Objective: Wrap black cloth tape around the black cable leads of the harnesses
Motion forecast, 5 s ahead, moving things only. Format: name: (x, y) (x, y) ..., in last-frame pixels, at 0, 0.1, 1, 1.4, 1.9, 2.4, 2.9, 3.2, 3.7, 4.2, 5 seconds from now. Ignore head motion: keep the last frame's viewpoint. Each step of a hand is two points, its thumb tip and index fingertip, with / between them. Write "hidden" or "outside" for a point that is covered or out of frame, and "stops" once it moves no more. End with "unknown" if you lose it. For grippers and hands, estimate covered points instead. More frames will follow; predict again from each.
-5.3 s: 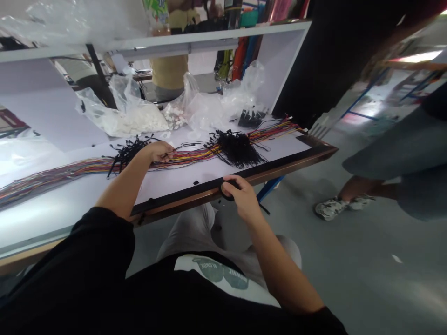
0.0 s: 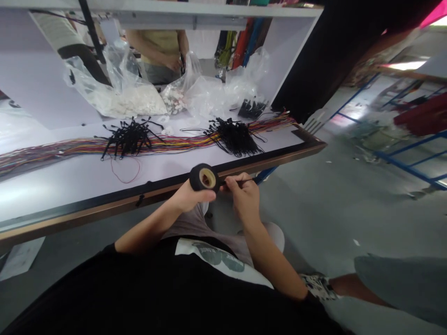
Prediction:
black cloth tape roll: (204, 179) (212, 205) (216, 205) (214, 171) (203, 175) (218, 177) (204, 173) (221, 200) (212, 175) (204, 174) (216, 184)
black cable lead with connector: (223, 183) (225, 185) (227, 183) (233, 184) (234, 184) (240, 188) (244, 187) (248, 184) (253, 195) (253, 188) (248, 184)
left hand: (219, 196)/(215, 183) (221, 223)/(221, 189) (217, 224)/(221, 187) (214, 185)/(216, 185) (216, 188)/(213, 185) (218, 188)/(215, 188) (216, 180)/(212, 185) (214, 204)/(216, 191) (215, 184)/(211, 175) (208, 172)/(215, 182) (216, 184)/(217, 188)

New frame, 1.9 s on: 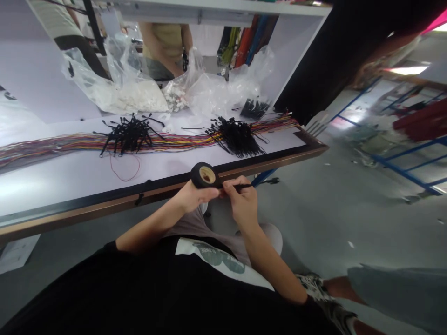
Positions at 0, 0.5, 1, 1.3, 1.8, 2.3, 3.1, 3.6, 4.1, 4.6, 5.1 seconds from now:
black cloth tape roll: (205, 176) (220, 178) (206, 174) (222, 202) (213, 176) (206, 175) (217, 185) (220, 194) (220, 188) (206, 177) (218, 205)
black cable lead with connector: (236, 186) (241, 190) (246, 189) (251, 186) (255, 197) (255, 191) (250, 186) (223, 166) (238, 172) (247, 184) (240, 181)
left hand: (218, 190)/(215, 186) (219, 189)/(216, 189) (218, 182)/(213, 186) (216, 206)/(217, 193) (217, 185)/(212, 176) (210, 173)/(216, 183) (217, 185)/(218, 189) (218, 182)/(214, 184) (213, 192)/(215, 185) (219, 181)/(215, 181) (218, 196)/(219, 190)
right hand: (223, 182)/(226, 189) (222, 184)/(224, 189) (224, 181)/(226, 188) (227, 183)/(229, 189) (223, 184)/(224, 190) (223, 183)/(226, 192) (222, 185)/(223, 187) (217, 189)/(214, 184) (219, 186)/(220, 185) (218, 188)/(225, 193) (214, 189)/(220, 191)

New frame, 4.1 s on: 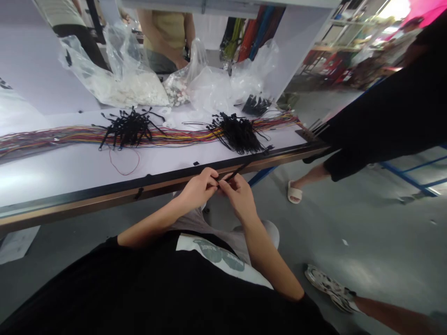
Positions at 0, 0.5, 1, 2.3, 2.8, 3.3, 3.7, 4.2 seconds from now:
black cloth tape roll: (221, 183) (207, 172) (218, 201) (214, 187) (213, 176) (213, 174) (212, 169) (231, 184)
black cable lead with connector: (240, 168) (248, 180) (241, 177) (200, 175) (207, 164) (208, 167) (207, 160) (153, 127)
left hand: (213, 188)/(216, 180) (220, 177)/(216, 177) (218, 191)/(219, 186) (203, 198)/(199, 206) (206, 186)/(201, 190) (201, 196)/(191, 201) (192, 177)/(184, 186) (175, 126)/(169, 137)
right hand: (219, 182)/(221, 181) (219, 184)/(226, 189) (215, 184)/(220, 187) (208, 196)/(201, 184) (208, 179)/(203, 170) (204, 175)/(198, 174) (201, 163)/(201, 169) (230, 177)/(226, 175)

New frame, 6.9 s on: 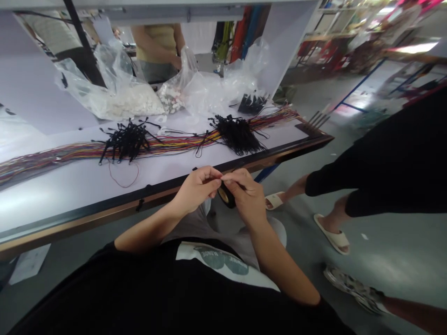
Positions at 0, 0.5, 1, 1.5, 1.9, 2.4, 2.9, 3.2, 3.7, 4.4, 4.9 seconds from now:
black cloth tape roll: (226, 195) (229, 192) (229, 174) (227, 211) (225, 169) (218, 203) (220, 172) (209, 175) (217, 180) (208, 194) (214, 178)
black cable lead with connector: (213, 181) (215, 181) (214, 194) (222, 187) (223, 188) (229, 188) (229, 188) (223, 191) (228, 191) (233, 185) (237, 188)
left hand: (221, 180)/(220, 178) (225, 183)/(220, 183) (225, 190)/(219, 181) (224, 193)/(223, 190) (224, 188)/(220, 180) (222, 229)/(226, 190) (218, 188)/(220, 190) (226, 179)/(220, 187) (219, 190)/(212, 186) (224, 215)/(220, 189) (218, 190)/(217, 195)
right hand: (225, 178)/(220, 179) (230, 182)/(221, 170) (229, 187)/(221, 178) (233, 184)/(231, 186) (230, 180)/(231, 184) (231, 178)/(234, 185) (224, 185)/(226, 189) (224, 188)/(225, 194) (228, 186)/(230, 192) (230, 178)/(233, 185) (222, 186)/(221, 186)

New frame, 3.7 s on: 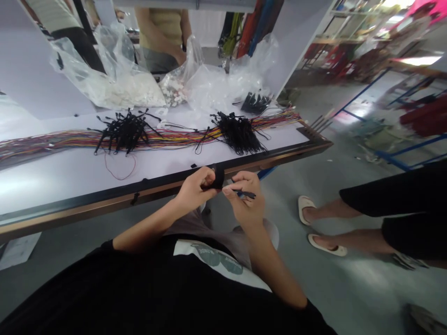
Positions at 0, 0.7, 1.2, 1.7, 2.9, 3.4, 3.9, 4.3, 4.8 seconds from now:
black cloth tape roll: (217, 178) (206, 192) (213, 176) (204, 174) (211, 206) (222, 174) (205, 171) (222, 182) (214, 168)
black cable lead with connector: (227, 190) (232, 183) (235, 187) (238, 188) (247, 186) (245, 195) (252, 186) (260, 194) (258, 188)
left hand: (217, 188)/(211, 184) (221, 214)/(218, 187) (216, 188)/(215, 193) (213, 179)/(211, 188) (206, 235)/(221, 193) (217, 187)/(217, 187) (211, 180)/(215, 183) (223, 187)/(216, 180) (217, 173)/(214, 173)
right hand: (227, 185)/(228, 190) (230, 177)/(231, 184) (221, 184)/(220, 184) (226, 181)/(230, 189) (229, 179)/(231, 187) (220, 185)/(222, 187) (225, 179)/(228, 185) (225, 183)/(229, 189) (224, 179)/(225, 183)

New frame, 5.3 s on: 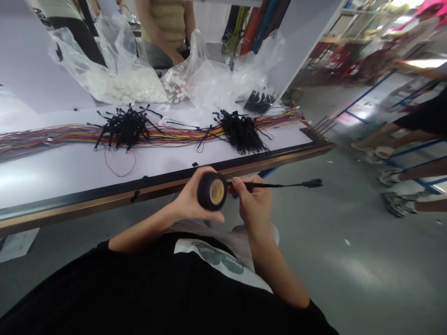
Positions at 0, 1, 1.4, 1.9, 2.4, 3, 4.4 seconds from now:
black cloth tape roll: (212, 191) (223, 202) (221, 189) (213, 168) (212, 181) (227, 202) (226, 177)
black cable lead with connector: (269, 185) (267, 193) (262, 189) (266, 199) (268, 196) (256, 189) (211, 163)
left hand: (226, 219)/(218, 177) (219, 190)/(220, 194) (214, 185)/(212, 192) (222, 190)/(217, 190) (221, 193)/(215, 188) (221, 189)/(221, 191) (211, 189)/(210, 194)
right hand: (234, 178)/(236, 185) (229, 183)/(230, 190) (223, 182)/(225, 183) (225, 183)/(226, 188) (226, 186)/(229, 194) (220, 183)/(223, 192) (218, 186)/(212, 177)

